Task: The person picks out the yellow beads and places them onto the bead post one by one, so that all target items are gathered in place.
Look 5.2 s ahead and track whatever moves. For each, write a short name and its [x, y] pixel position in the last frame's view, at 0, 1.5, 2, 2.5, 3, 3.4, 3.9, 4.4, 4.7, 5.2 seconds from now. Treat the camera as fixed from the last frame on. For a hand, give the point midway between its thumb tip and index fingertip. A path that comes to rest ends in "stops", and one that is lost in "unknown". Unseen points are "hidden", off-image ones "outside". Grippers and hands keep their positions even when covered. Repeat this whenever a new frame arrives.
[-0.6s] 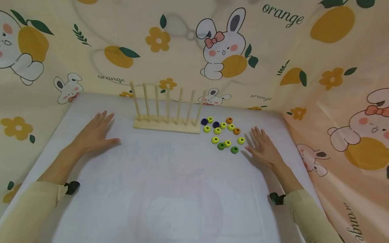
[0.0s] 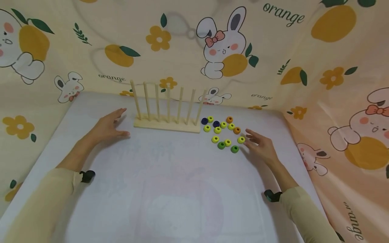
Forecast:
yellow bead: [241, 140] [243, 137] [244, 129] [240, 117] [235, 106] [229, 95] [216, 87] [204, 81] [195, 78] [182, 76]
left hand: [132, 122] [141, 120] stops
right hand: [248, 137] [246, 137] [246, 128] [242, 117] [238, 105] [231, 94] [219, 87] [208, 82] [198, 78] [185, 77]

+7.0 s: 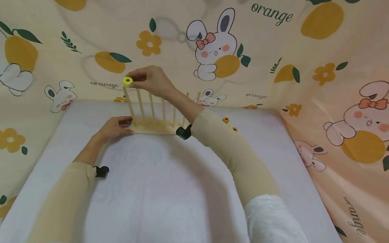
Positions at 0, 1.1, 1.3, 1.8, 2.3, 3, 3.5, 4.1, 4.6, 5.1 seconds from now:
yellow bead: [128, 81] [124, 88] [124, 89] [136, 124] stops
right hand: [132, 82] [128, 89] [129, 89] [131, 79] [143, 75] [175, 75] [194, 80] [211, 88] [224, 97] [233, 107]

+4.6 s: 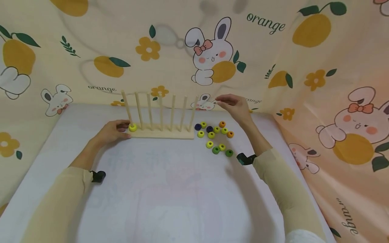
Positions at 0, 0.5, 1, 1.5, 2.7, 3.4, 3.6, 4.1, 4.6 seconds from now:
yellow bead: [224, 130] [224, 130] [224, 130] [224, 130] [224, 130] [227, 124] [228, 122] [229, 116] [228, 108]
right hand: [221, 101] [229, 110] [232, 120] [231, 126] [229, 130] [231, 123] [231, 121] [232, 115] [230, 107]

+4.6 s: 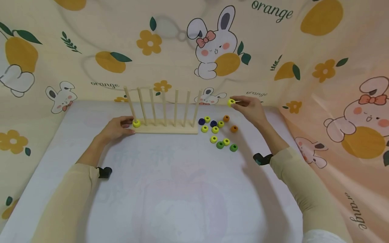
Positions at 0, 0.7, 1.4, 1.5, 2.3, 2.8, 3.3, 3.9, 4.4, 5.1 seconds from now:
yellow bead: [232, 103] [218, 94] [204, 87] [201, 86] [181, 82] [169, 79] [157, 78] [141, 77] [130, 80] [124, 84]
right hand: [234, 102] [222, 94] [207, 87] [205, 86] [185, 81] [173, 78] [161, 77] [146, 76] [135, 79] [128, 83]

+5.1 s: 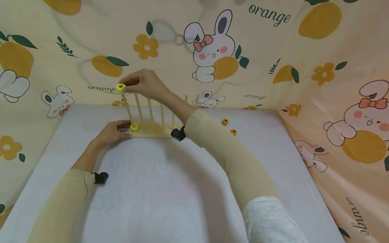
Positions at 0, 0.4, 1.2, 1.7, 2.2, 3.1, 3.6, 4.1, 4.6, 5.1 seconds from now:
yellow bead: [121, 88] [121, 90] [133, 125] stops
right hand: [125, 87] [125, 89] [128, 86] [138, 81] [158, 80] [191, 84] [202, 88] [213, 95] [221, 107] [225, 116]

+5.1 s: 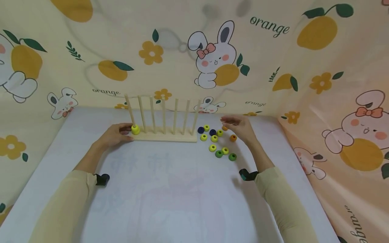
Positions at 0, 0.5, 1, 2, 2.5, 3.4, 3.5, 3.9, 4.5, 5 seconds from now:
yellow bead: [220, 133] [220, 133] [220, 133] [220, 133] [222, 129] [223, 120] [222, 118] [219, 111] [214, 102] [207, 96]
right hand: [226, 121] [228, 125] [226, 129] [223, 133] [226, 130] [225, 119] [225, 118] [222, 111] [217, 103] [211, 96]

